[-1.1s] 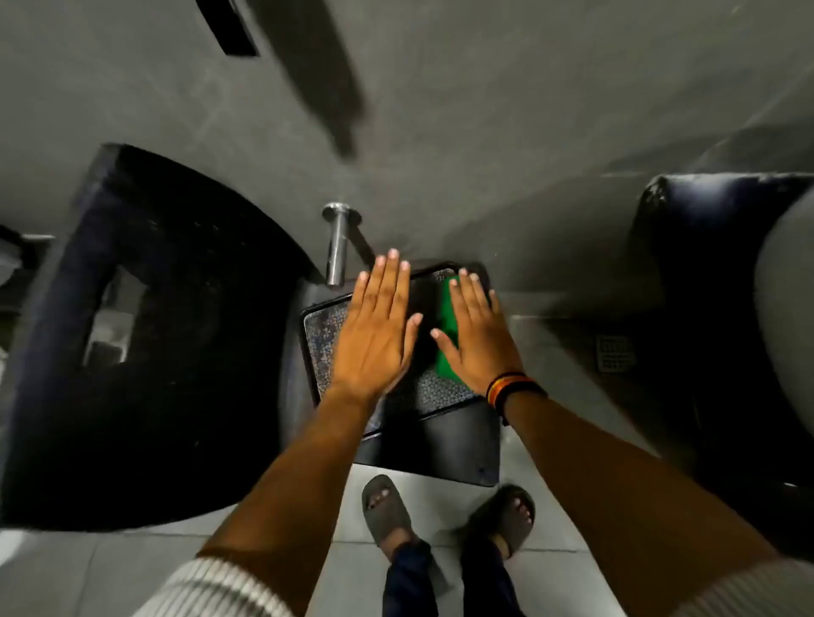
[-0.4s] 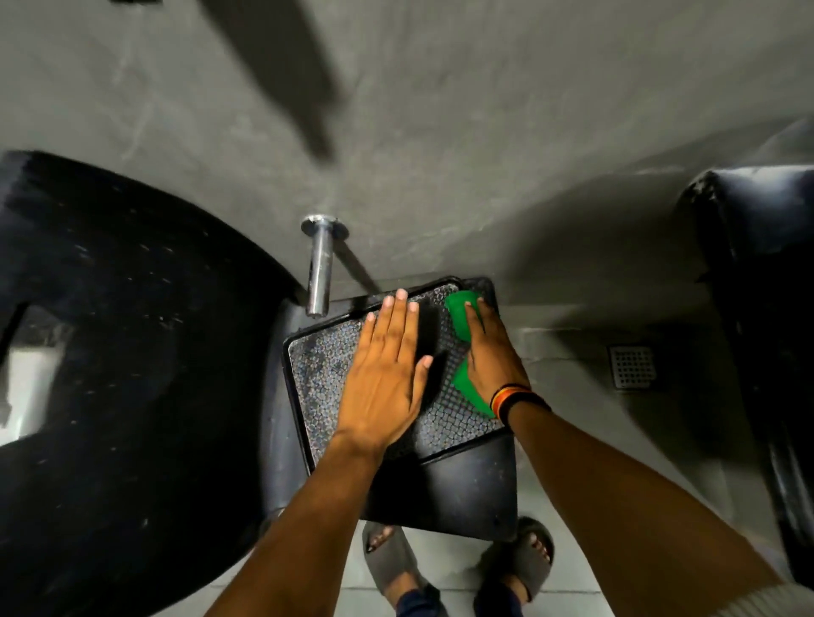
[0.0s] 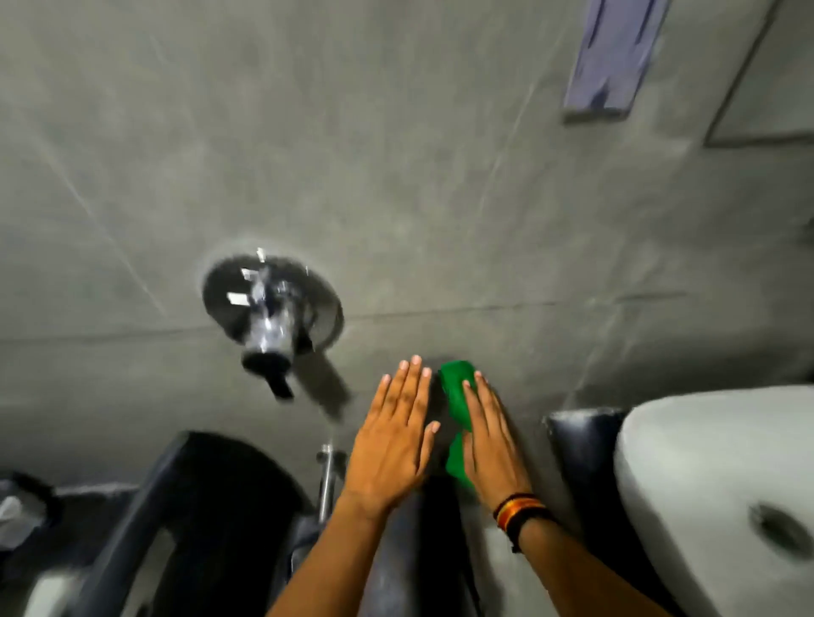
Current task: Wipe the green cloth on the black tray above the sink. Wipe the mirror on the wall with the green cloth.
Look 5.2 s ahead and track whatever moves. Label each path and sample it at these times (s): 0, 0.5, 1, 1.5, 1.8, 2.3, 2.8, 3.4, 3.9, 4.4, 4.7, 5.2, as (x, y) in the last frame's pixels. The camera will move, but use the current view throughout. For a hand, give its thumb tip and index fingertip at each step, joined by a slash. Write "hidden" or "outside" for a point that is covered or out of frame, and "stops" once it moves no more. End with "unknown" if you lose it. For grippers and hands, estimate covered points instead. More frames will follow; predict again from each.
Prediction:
green cloth: (460, 420) outside outside (809, 80) (809, 64) hidden hidden hidden outside outside outside outside
left hand: (432, 420)/(422, 371) outside unknown
right hand: (472, 435)/(469, 384) outside unknown

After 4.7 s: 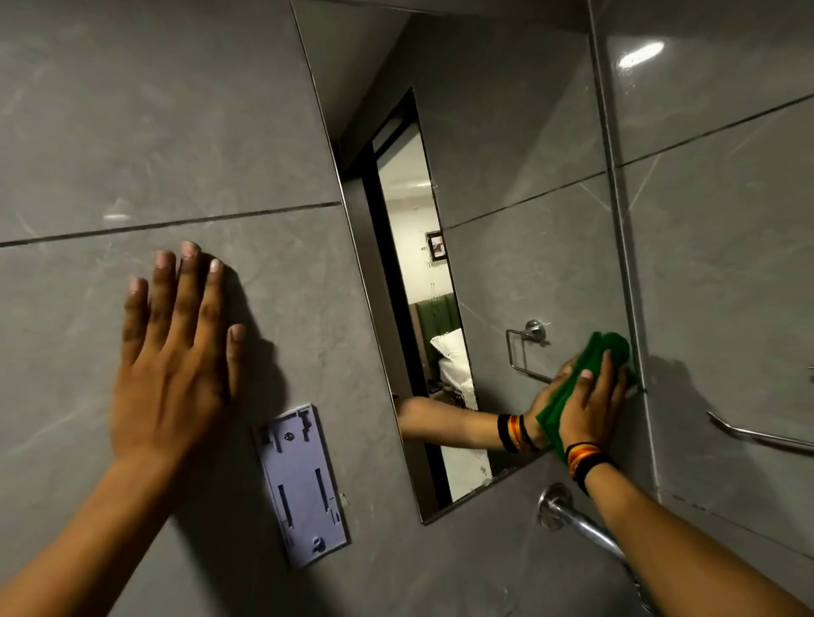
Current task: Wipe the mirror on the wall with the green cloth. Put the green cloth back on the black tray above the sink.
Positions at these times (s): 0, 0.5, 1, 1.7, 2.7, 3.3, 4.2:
green cloth: (584, 392) (467, 438) (435, 235) (380, 119) (160, 89) (76, 194) outside
left hand: (234, 328)/(200, 258) (236, 323)/(202, 257) (233, 325)/(199, 257) (231, 325)/(196, 259) outside outside outside
right hand: (590, 373)/(606, 356) (460, 428)/(493, 406) (425, 203)/(467, 191) (371, 107)/(367, 59) (218, 115)/outside (136, 211)/(36, 44) outside

